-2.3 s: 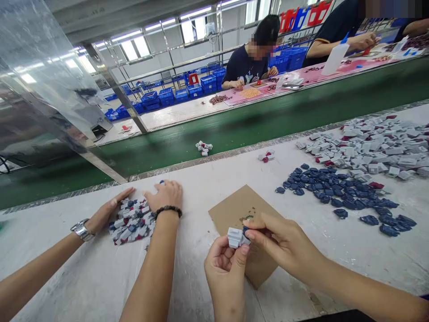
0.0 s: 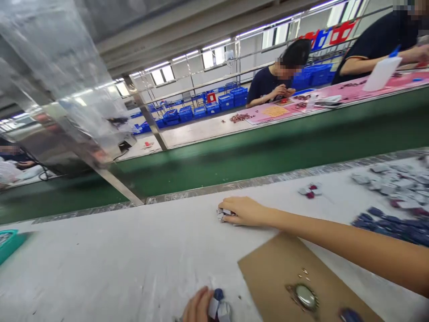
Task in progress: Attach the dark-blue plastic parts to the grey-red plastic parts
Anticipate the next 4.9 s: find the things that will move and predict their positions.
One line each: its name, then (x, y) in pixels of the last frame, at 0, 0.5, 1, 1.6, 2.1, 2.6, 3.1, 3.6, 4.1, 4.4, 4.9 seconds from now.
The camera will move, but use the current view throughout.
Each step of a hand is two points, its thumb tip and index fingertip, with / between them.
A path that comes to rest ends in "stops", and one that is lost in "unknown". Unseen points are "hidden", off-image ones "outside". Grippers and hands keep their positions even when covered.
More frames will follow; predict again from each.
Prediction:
bunch of grey-red plastic parts: (223, 213) (240, 216) stops
grey-red plastic part: hidden (279, 256) outside outside outside outside outside outside outside outside outside
dark-blue plastic part: hidden hidden outside (367, 314) (334, 295) (325, 298) (316, 302) (309, 304) outside outside hidden
right hand: (223, 218)/(219, 213) (277, 256)/(267, 237) (424, 274)/(407, 266) (368, 308)/(353, 305) (339, 308)/(331, 309) outside outside (332, 303)/(308, 294) outside outside outside

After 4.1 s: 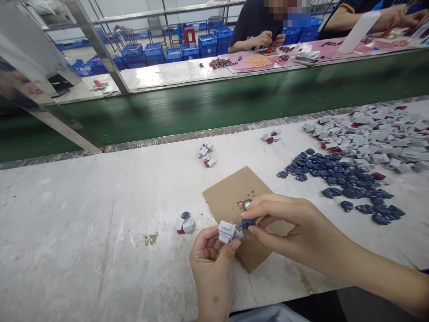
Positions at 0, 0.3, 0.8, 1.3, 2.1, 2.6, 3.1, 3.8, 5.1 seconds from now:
grey-red plastic part: (229, 232) (230, 233) (229, 236) (149, 244) (130, 264) stops
dark-blue plastic part: (247, 222) (244, 225) hidden hidden (143, 254) stops
grey-red plastic part: hidden hidden hidden (212, 160) (247, 214) (224, 205) (247, 227) (224, 222) (237, 234)
dark-blue plastic part: hidden hidden hidden hidden (330, 184) (322, 194) (300, 197) (265, 203) (249, 224)
left hand: (237, 236)/(224, 231) (239, 235)/(226, 229) (235, 240)/(224, 237) (172, 242)/(148, 226) (252, 214)/(243, 197) (224, 219)/(233, 205) (256, 239)/(268, 224) (228, 221)/(209, 205) (248, 236)/(238, 228)
right hand: (254, 226)/(244, 225) (253, 227)/(240, 226) (239, 231)/(231, 239) (208, 167)/(204, 159) (328, 188)/(326, 180) (315, 195)/(306, 188) (260, 232)/(253, 229) (270, 209)/(258, 203) (256, 225)/(249, 226)

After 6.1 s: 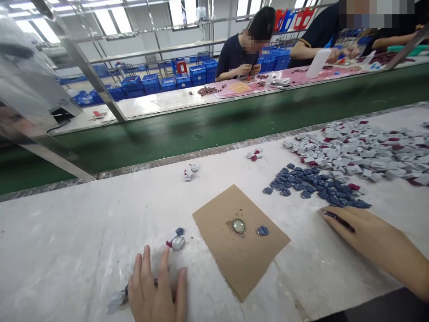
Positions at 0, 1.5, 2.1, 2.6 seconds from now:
grey-red plastic part: hidden (203, 245) (213, 250) (214, 252)
dark-blue plastic part: (328, 213) (239, 226) (237, 244) (240, 241)
left hand: (178, 268)/(168, 250) (202, 249)/(200, 238) (211, 262)/(209, 261) (216, 260)/(203, 235)
right hand: (328, 216)/(327, 211) (249, 226)/(236, 227) (239, 263)/(227, 254) (241, 261)/(230, 253)

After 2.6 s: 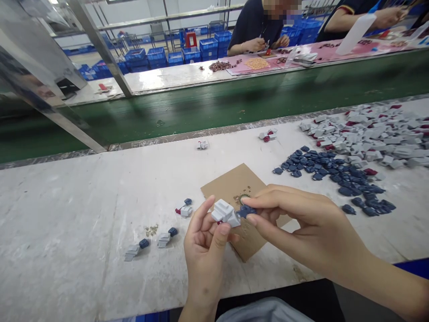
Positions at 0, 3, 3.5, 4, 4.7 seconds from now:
grey-red plastic part: (225, 213) (151, 232) stops
dark-blue plastic part: (246, 211) (151, 222) stops
grey-red plastic part: (202, 145) (191, 204) (204, 252) (199, 252) (219, 241)
left hand: (227, 218)/(213, 199) (188, 197)/(195, 193) (196, 264)/(201, 235) (212, 254)/(204, 242) (228, 243)/(219, 230)

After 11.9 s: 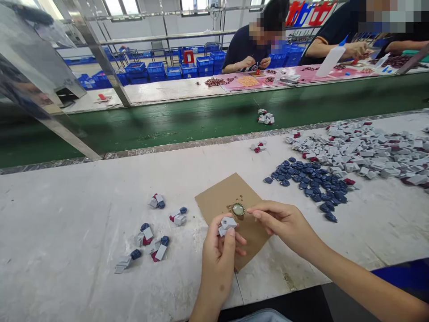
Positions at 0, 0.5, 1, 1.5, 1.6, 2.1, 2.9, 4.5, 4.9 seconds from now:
grey-red plastic part: (227, 226) (243, 242) (233, 237) (223, 241) (224, 242) (230, 244) (249, 251) (191, 247) (188, 248)
dark-blue plastic part: (262, 223) (250, 229) (240, 223) (237, 209) (238, 215) (237, 231) hidden hidden hidden
bunch of grey-red plastic parts: (266, 117) (266, 117) (266, 117) (266, 117) (266, 117) (266, 117) (266, 117) (217, 163) (227, 157)
left hand: (232, 225)/(232, 218) (246, 233)/(251, 223) (237, 235)/(235, 224) (225, 237)/(224, 237) (229, 241)/(230, 236) (238, 240)/(242, 238) (257, 255)/(260, 243) (192, 224)/(200, 208) (225, 163)/(224, 158)
right hand: (252, 211)/(247, 215) (249, 223)/(245, 230) (249, 221)/(238, 219) (246, 209)/(235, 212) (245, 214)/(235, 211) (245, 229)/(233, 231) (237, 188)/(230, 233) (221, 171)/(212, 148) (293, 185)/(282, 180)

